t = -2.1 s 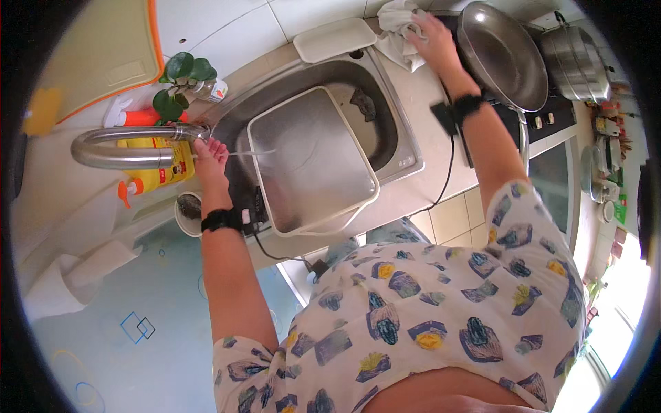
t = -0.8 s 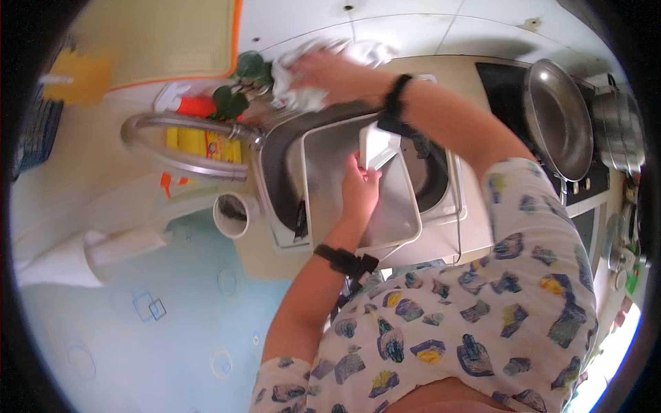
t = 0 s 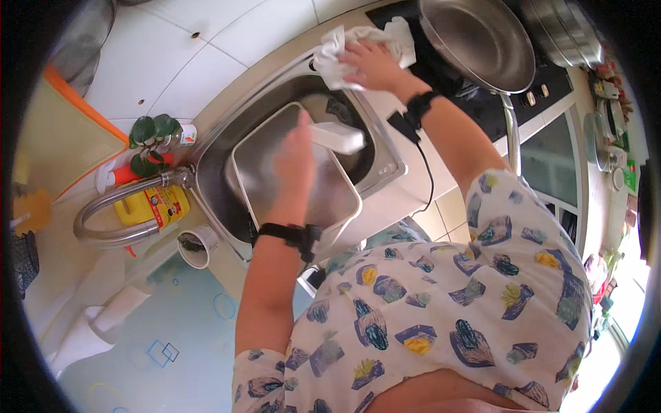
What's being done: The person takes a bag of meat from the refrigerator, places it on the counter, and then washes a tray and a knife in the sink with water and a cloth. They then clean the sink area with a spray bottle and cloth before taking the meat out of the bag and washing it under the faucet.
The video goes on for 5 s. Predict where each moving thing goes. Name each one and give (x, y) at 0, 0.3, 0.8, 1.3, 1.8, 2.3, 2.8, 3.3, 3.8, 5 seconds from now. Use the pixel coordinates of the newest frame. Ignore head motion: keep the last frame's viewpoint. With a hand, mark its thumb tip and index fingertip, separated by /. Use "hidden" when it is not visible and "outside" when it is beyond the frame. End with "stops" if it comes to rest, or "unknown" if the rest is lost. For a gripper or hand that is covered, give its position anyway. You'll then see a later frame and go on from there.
white cloth: (362, 52) (466, 143) (445, 152) (451, 152) (453, 168) (322, 201) (434, 189) (545, 187) stops
small white rectangular dish: (336, 137) (288, 86) (326, 32) hidden hidden hidden (310, 68) stops
steel tray with white rim: (294, 178) (294, 178) (294, 178) (294, 178) (356, 116) (368, 111) (362, 128) (362, 128) (326, 167) (523, 264)
cleaver with black handle: (305, 150) (305, 150) (305, 150) (305, 150) (305, 150) (305, 150) (305, 150) (265, 179) (246, 188) (377, 213)
left hand: (301, 139)/(303, 112) (251, 103)/(252, 96) (307, 49)/(313, 55) (336, 209)/(332, 197) (360, 181)/(361, 173) (374, 160)/(374, 153) (333, 143)/(329, 140) (259, 179)/(257, 176) (256, 207)/(248, 212) (344, 232)/(326, 208)
right hand: (347, 76)/(341, 55) (412, 168)/(408, 145) (402, 182)/(399, 144) (423, 144)/(429, 120) (433, 156)/(441, 138) (318, 208)/(311, 188) (448, 187)/(437, 171) (421, 177)/(425, 172) (381, 202)/(377, 208) (551, 284)/(561, 266)

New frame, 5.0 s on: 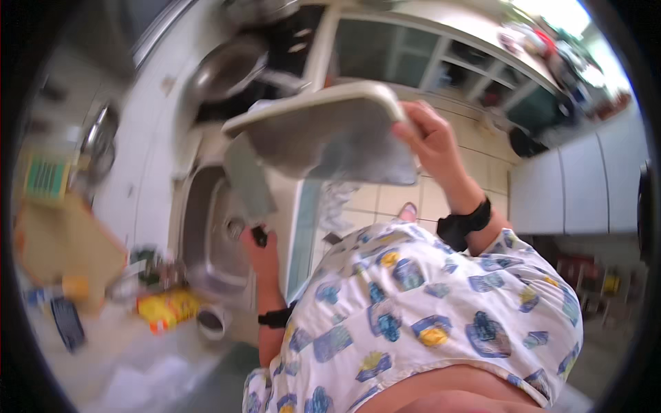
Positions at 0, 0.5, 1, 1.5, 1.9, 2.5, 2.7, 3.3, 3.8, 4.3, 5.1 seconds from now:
white cloth: (262, 105) (262, 105) (262, 105) (262, 105) (262, 105) (262, 105) (262, 105) (262, 105) (319, 104) (336, 107) (307, 138)
steel tray with white rim: (325, 136) (505, 89) (462, 101) (471, 116) (490, 135) (519, 127) (528, 139) (528, 139) hidden hidden hidden
cleaver with black handle: (251, 188) (391, 65) (433, 60) (457, 80) (477, 101) (503, 104) (517, 123) (517, 123) hidden hidden hidden
white cup with steel scourer: (213, 322) (213, 322) (213, 322) (213, 322) (213, 322) (213, 322) (213, 322) (213, 322) (213, 322) (213, 322) (237, 235)
left hand: (275, 227)/(259, 218) (371, 100)/(374, 91) (387, 93)/(388, 84) (406, 109)/(400, 101) (425, 133)/(420, 118) (462, 152)/(461, 136) (440, 153)/(436, 151) (341, 266)/(340, 271) (326, 301)/(325, 301) (232, 219)/(224, 218) (215, 245)/(209, 242)
right hand: (400, 126)/(399, 107) (545, 136)/(536, 125) (514, 134)/(511, 131) (507, 149)/(504, 147) (518, 177)/(518, 176) (539, 198)/(545, 194) (532, 188)/(534, 180) (400, 138)/(396, 131) (318, 125)/(322, 101) (356, 129)/(351, 111) (341, 151)/(332, 135)

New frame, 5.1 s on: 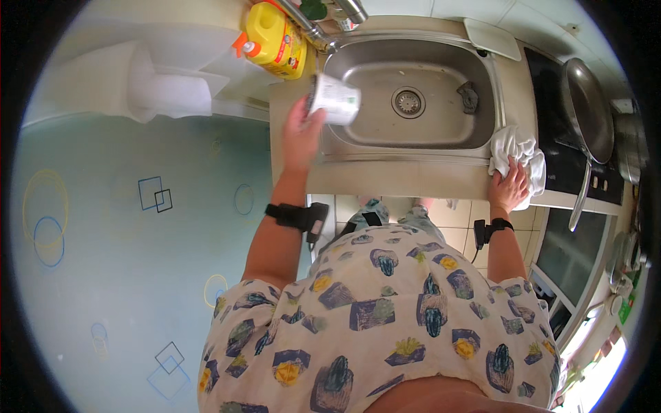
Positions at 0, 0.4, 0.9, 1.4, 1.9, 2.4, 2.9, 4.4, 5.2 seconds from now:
white cloth: (516, 158) (501, 153) (469, 139) (544, 127) (592, 147) (585, 168) (532, 107) (263, 68) (268, 103)
white cup with steel scourer: (335, 100) (362, 91) (352, 101) stops
yellow dish soap bottle: (275, 42) (275, 42) (275, 42) (252, 31) (303, 47) (453, 91) (400, 89) (464, 118) (464, 118)
left hand: (321, 110)/(315, 96) (337, 100)/(342, 94) (349, 106)/(346, 94) (227, 14)/(224, 10) (255, 33)/(246, 38) (412, 76)/(410, 58) (417, 92)/(422, 82) (249, 222)/(250, 212) (247, 242)/(248, 232)
right hand: (499, 171)/(512, 157) (488, 168)/(501, 153) (475, 171)/(489, 153) (488, 161)/(500, 142) (496, 160)/(509, 143) (488, 162)/(502, 144) (471, 165)/(485, 142) (288, 39)/(293, 22) (283, 89)/(275, 76)

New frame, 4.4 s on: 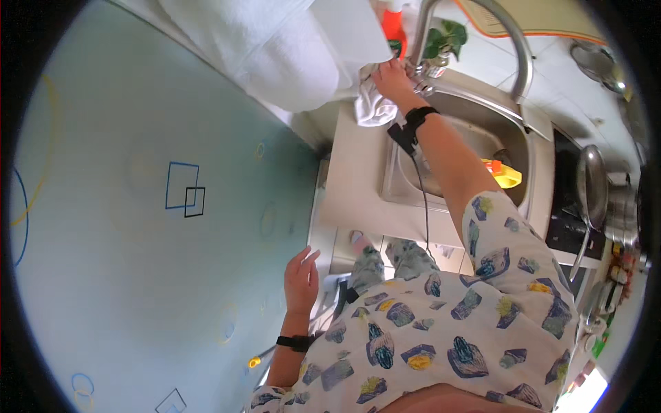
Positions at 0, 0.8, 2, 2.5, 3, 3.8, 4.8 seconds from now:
white cloth: (374, 98) (388, 128) (311, 226) (434, 246) (386, 222) (334, 277) (349, 291)
orange spray bottle: (393, 29) (393, 29) (393, 29) (393, 29) (393, 29) (393, 29) (332, 253)
left hand: (313, 263)/(318, 252) (306, 285)/(308, 274) (334, 237)/(290, 241) (446, 253)/(413, 258) (405, 231)/(360, 228) (331, 293)/(320, 273) (336, 304)/(307, 291)
right hand: (373, 74)/(381, 58) (361, 124)/(354, 108) (506, 256)/(506, 251) (548, 290)/(547, 288) (530, 291)/(529, 288) (401, 312)/(396, 301) (332, 319)/(333, 313)

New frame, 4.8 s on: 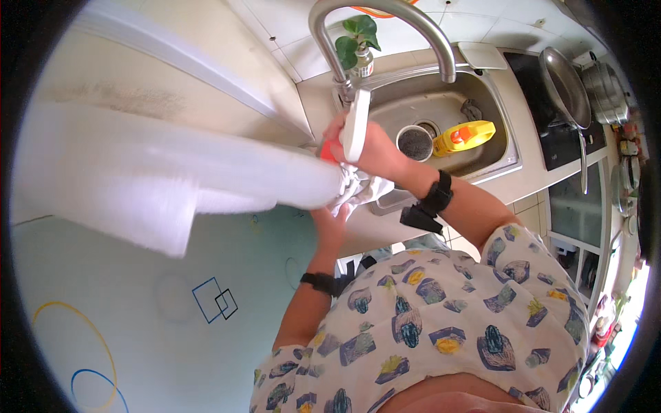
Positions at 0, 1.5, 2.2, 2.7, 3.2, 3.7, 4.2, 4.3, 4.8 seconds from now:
white cloth: (359, 188) (322, 129) (326, 205) (344, 191) (383, 166) (528, 71) (436, 45) (395, 52) (346, 67)
orange spray bottle: (341, 139) (482, 213) (305, 82) (311, 44) (227, 83) stops
small plant in a bottle: (358, 46) (358, 46) (358, 46) (358, 46) (358, 46) (304, 72) (366, 67) (385, 92) (389, 106)
left hand: (346, 206)/(316, 186) (324, 137)/(312, 111) (339, 233)/(340, 209) (342, 216)/(347, 200) (370, 165)/(360, 139) (346, 77)/(310, 89) (378, 82)/(350, 71) (396, 115)/(374, 104) (393, 139)/(370, 115)
right hand: (332, 150)/(333, 140) (488, 230)/(493, 223) (284, 95)/(294, 80) (305, 73)/(307, 70) (367, 190)/(364, 158) (527, 80)/(525, 59) (432, 50)/(432, 19) (399, 53)/(386, 26) (360, 68)/(346, 66)

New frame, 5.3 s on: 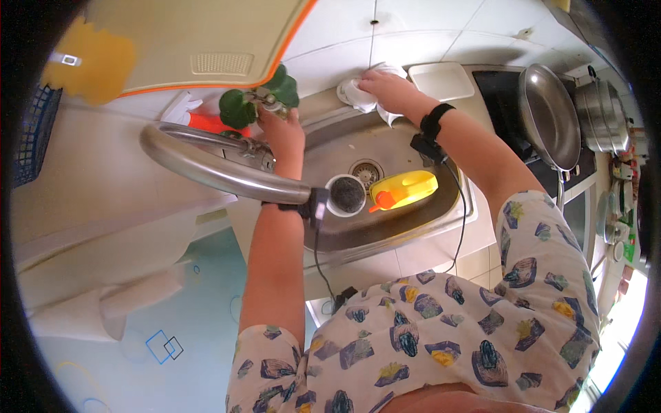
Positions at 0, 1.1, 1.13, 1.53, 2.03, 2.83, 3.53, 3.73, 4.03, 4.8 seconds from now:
white cloth: (370, 91) (335, 126) stops
white cup with steel scourer: (345, 195) (320, 209) (319, 212) (276, 252) (300, 225) (226, 206) stops
yellow dish soap bottle: (403, 190) (366, 196) (370, 198) (343, 238) (267, 196) (251, 247) stops
small plant in a bottle: (263, 102) (240, 139) stops
chrome faucet handle: (258, 155) (258, 155) (258, 155) (258, 155) (258, 155) (258, 155) (258, 155) (258, 155) (227, 161) (304, 161)
left hand: (292, 114)/(260, 106) (309, 212)/(306, 202) (310, 213)/(307, 202) (273, 251)/(267, 239) (295, 227)/(289, 216) (284, 219)/(291, 227) (298, 191)/(293, 181) (256, 177)/(266, 176) (220, 160)/(233, 163) (295, 148)/(311, 149)
right hand: (375, 96)/(355, 88) (395, 192)/(384, 179) (398, 191)/(388, 179) (380, 188)/(360, 182) (293, 116)/(281, 120) (433, 190)/(431, 185) (467, 203)/(462, 208) (458, 187)/(447, 193) (425, 183)/(413, 181) (359, 153)/(355, 162)

